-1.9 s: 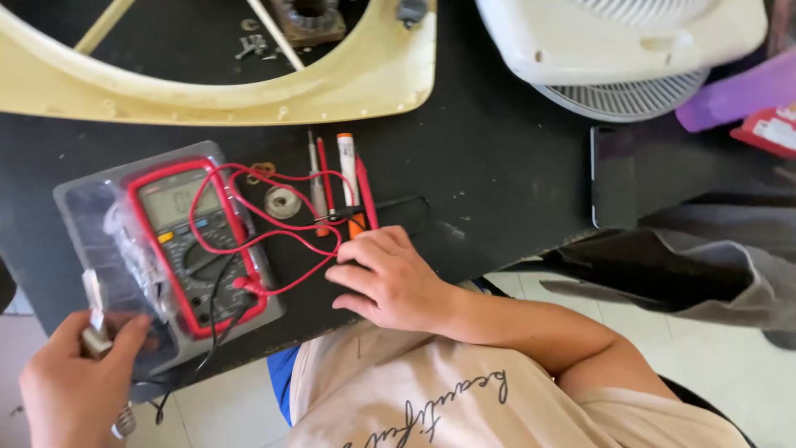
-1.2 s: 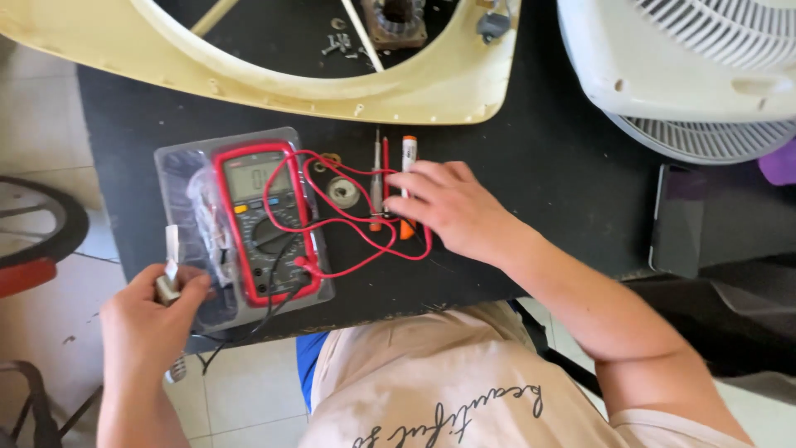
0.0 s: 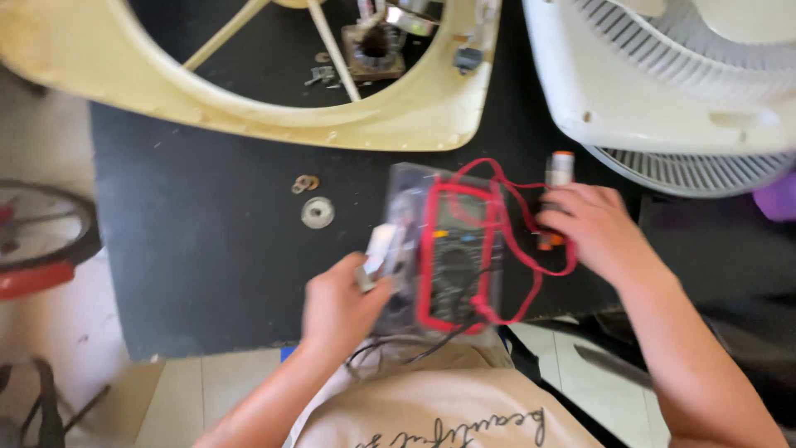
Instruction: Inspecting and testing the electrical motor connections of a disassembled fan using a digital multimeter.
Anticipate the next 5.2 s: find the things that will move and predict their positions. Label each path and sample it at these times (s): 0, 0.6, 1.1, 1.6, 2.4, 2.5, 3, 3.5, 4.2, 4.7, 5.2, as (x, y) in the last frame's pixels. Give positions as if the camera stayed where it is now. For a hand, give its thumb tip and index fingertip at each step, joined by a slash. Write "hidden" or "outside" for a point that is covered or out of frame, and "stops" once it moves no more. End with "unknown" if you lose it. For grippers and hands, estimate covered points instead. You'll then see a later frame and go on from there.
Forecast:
silver utility knife: (366, 276) (446, 236) (248, 188) (278, 142) (309, 187) (310, 187) (307, 213) (303, 253) (311, 297) (303, 310) (292, 311)
red multimeter in clear plastic tray: (456, 258) (530, 214) (536, 217) (549, 218) (570, 211) stops
white-orange marker and screwdriver bunch: (557, 199) (585, 198) (585, 198) hidden hidden hidden hidden hidden hidden hidden hidden
cream plastic fan housing: (280, 75) (280, 75) (270, 17) outside (270, 10) (271, 13) (271, 31) (269, 65) (268, 110) stops
left hand: (382, 283)/(371, 284) (474, 238)/(447, 243) (268, 188)/(251, 146) (299, 159)/(288, 127) (308, 202)/(304, 171) (310, 203)/(305, 170) (304, 222)/(299, 192) (304, 266)/(297, 231) (315, 316)/(301, 282) (309, 324)/(302, 285) (322, 326)/(300, 279)
right hand: (560, 240)/(542, 223) (555, 253)/(541, 253) (443, 286)/(443, 267) (474, 282)/(479, 287) (489, 293)/(490, 277) (486, 298)/(486, 277) (468, 289)/(483, 276) (478, 281)/(486, 280) (499, 271)/(503, 272) (485, 284)/(492, 283) (436, 270)/(441, 267)

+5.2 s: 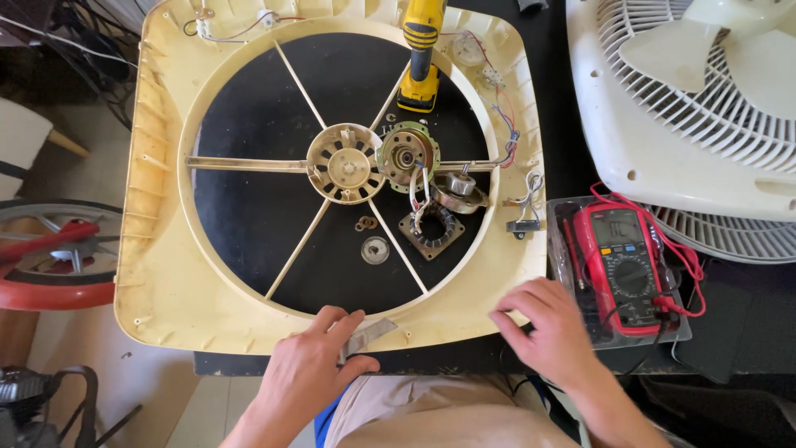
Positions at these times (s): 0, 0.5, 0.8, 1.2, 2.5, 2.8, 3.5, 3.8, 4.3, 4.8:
silver utility knife: (352, 343) (333, 298) (350, 256) (358, 237) (378, 216) (384, 216) (392, 221) (391, 221) (393, 226) (384, 227)
left hand: (379, 360)/(360, 313) (351, 313)/(331, 299) (345, 279)/(342, 258) (352, 258)/(348, 237) (367, 237)/(376, 209) (373, 238)/(385, 200) (378, 247)/(392, 206) (377, 246)/(390, 207) (381, 256)/(391, 217) (386, 248)/(370, 227)
right hand: (490, 315)/(494, 313) (438, 251)/(435, 249) (425, 212)/(422, 207) (423, 210)/(419, 206) (419, 213)/(416, 208) (419, 214)/(415, 208) (421, 213)/(417, 209) (421, 213)/(417, 208) (420, 214)/(416, 209) (423, 204)/(420, 201)

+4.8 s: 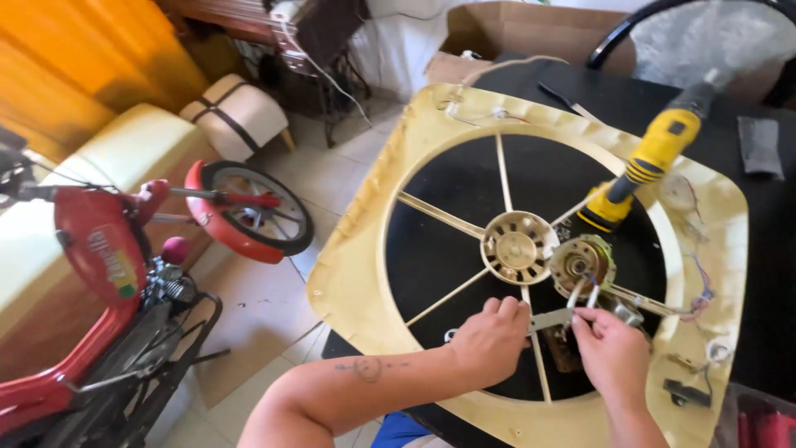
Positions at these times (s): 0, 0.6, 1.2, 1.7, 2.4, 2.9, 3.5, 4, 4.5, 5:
silver utility knife: (534, 322) (535, 322) (536, 323) (533, 327) (531, 324) (522, 320) (501, 313) (502, 321) (506, 325) (508, 327)
left hand: (527, 343)/(520, 316) (529, 342)/(521, 322) (519, 349)/(513, 329) (526, 350)/(521, 324) (522, 344)/(516, 318) (514, 338)/(508, 321) (506, 327)/(505, 301) (509, 332)/(506, 309) (514, 338)/(507, 314) (513, 340)/(509, 316)
right hand: (578, 319)/(574, 314) (580, 319)/(575, 317) (561, 321)/(576, 313) (565, 325)/(574, 323) (562, 323)/(569, 322) (574, 319)/(571, 316) (582, 320)/(574, 318) stops

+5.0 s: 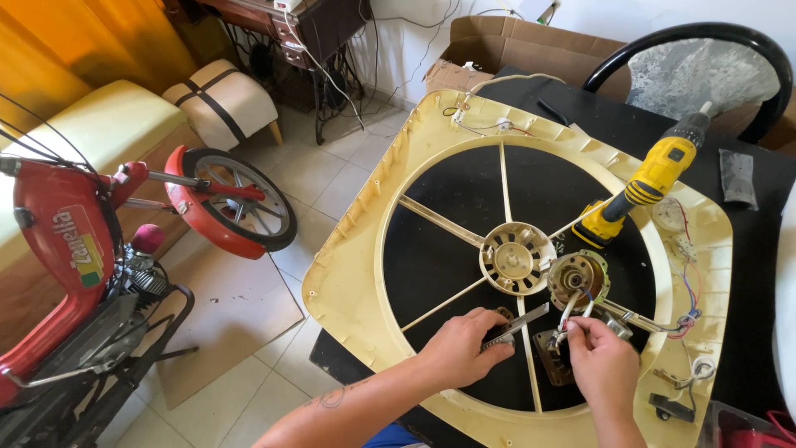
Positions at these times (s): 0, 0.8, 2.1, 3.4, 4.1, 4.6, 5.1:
silver utility knife: (505, 333) (511, 334) (503, 336) (512, 314) (522, 321) stops
left hand: (511, 347)/(505, 323) (507, 356)/(505, 330) (488, 352)/(496, 336) (502, 326)/(494, 325) (522, 325)/(507, 324) (518, 330)/(506, 324) (519, 332)/(504, 327)
right hand: (571, 327)/(568, 327) (567, 334)/(564, 329) (562, 339)/(562, 330) (563, 335)/(558, 326) (619, 329)/(555, 329) stops

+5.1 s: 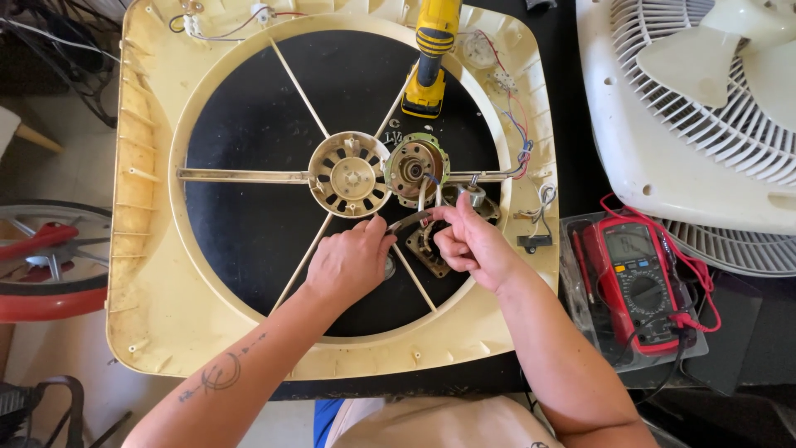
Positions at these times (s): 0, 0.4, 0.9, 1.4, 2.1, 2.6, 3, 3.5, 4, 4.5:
right hand: (469, 193)/(424, 219) (468, 193)/(424, 219) (468, 193)/(421, 220) (469, 192)/(422, 218) (471, 191)/(422, 219) (469, 192)/(421, 219) (468, 192)/(421, 218) (471, 191)/(421, 217) (469, 192)/(421, 217) (417, 206)/(426, 207)

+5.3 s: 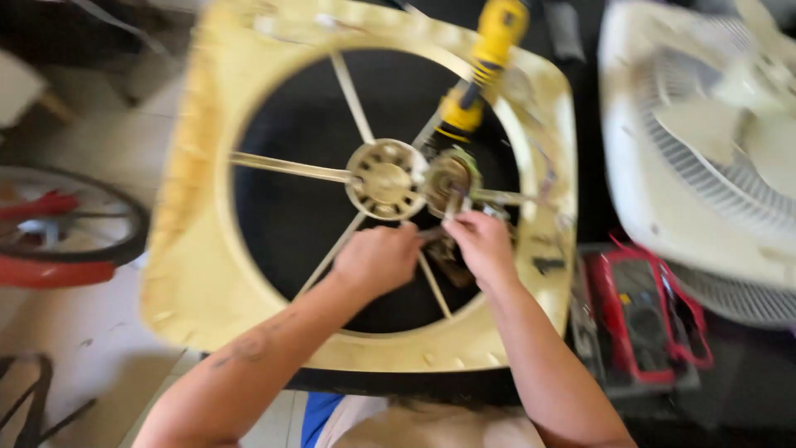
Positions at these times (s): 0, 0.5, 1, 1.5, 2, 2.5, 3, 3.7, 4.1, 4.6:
right hand: (443, 218)/(450, 215) (469, 207)/(451, 223) (446, 218)/(444, 222) (448, 219)/(445, 221) (465, 204)/(451, 222) (468, 201)/(451, 222) (469, 199)/(451, 221) (464, 214)/(450, 225) (457, 234)/(449, 230) (459, 228)/(448, 226)

